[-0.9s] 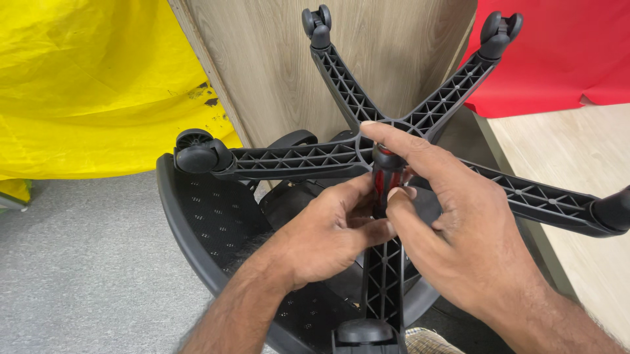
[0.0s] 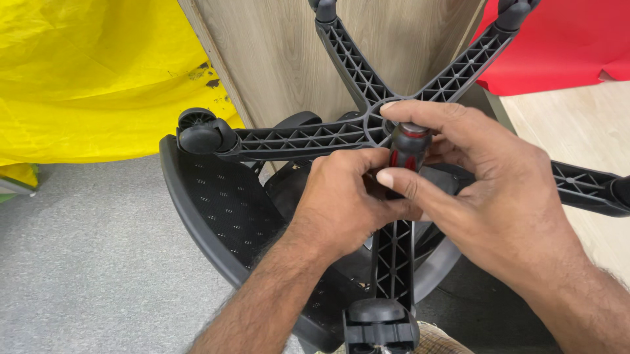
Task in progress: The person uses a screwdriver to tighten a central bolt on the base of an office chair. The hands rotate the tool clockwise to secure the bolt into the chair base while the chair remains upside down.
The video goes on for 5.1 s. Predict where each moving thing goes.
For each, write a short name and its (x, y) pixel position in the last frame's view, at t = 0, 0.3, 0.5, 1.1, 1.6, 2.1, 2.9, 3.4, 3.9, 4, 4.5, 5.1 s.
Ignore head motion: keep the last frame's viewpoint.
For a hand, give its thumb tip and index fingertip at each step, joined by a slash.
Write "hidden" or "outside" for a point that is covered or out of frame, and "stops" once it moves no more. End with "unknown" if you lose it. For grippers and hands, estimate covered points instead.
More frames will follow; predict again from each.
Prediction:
red and black screwdriver: (405, 162) (415, 152) (422, 147) (449, 145) (441, 156) (427, 171) (433, 163) (407, 141) (387, 148) (377, 158) (397, 150) (420, 153)
black office chair with five-leg wheeled base: (379, 148) (379, 148) (379, 148) (386, 145) (390, 147) (415, 153) (437, 158) (427, 144) (442, 159) (452, 153) (452, 153) (430, 160)
left hand: (420, 205)/(407, 183) (406, 194)/(420, 161) (410, 198)/(407, 169) (416, 263)/(369, 166) (397, 260)/(364, 169) (374, 262)/(359, 177) (379, 268)/(370, 185) (367, 266)/(357, 178) (385, 188)/(382, 163) (385, 183)/(378, 173) (405, 183)/(408, 149) (409, 208)/(383, 167)
right hand: (390, 182)/(392, 116) (424, 164)/(418, 97) (407, 166)/(410, 103) (458, 144)/(471, 73) (440, 161)/(460, 93) (409, 175)/(407, 123) (427, 166)/(442, 106) (393, 153)/(415, 79) (385, 166)/(388, 107) (387, 177)/(373, 120) (396, 164)/(395, 109) (404, 158)/(412, 101)

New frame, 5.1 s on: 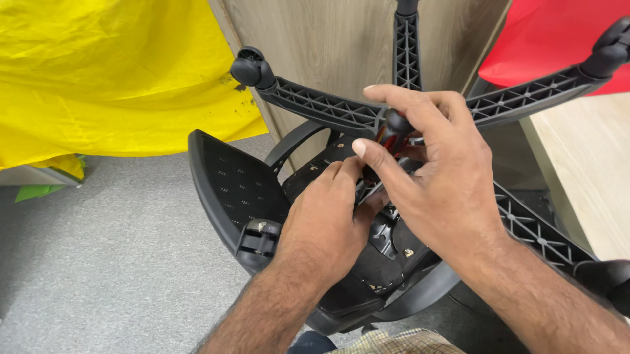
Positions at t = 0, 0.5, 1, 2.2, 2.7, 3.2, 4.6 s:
red and black screwdriver: (386, 146) (372, 130) (362, 131) (355, 148) (365, 144) (356, 140) (373, 135)
left hand: (381, 198)/(359, 161) (363, 155)/(364, 147) (360, 167)/(360, 154) (367, 179)/(360, 146) (367, 190)/(353, 162) (354, 180)/(345, 152) (369, 175)/(344, 98)
right hand: (366, 148)/(370, 96) (351, 149)/(361, 72) (350, 146)/(359, 84) (357, 162)/(336, 102) (354, 152)/(340, 90) (334, 150)/(326, 84) (367, 144)/(354, 88)

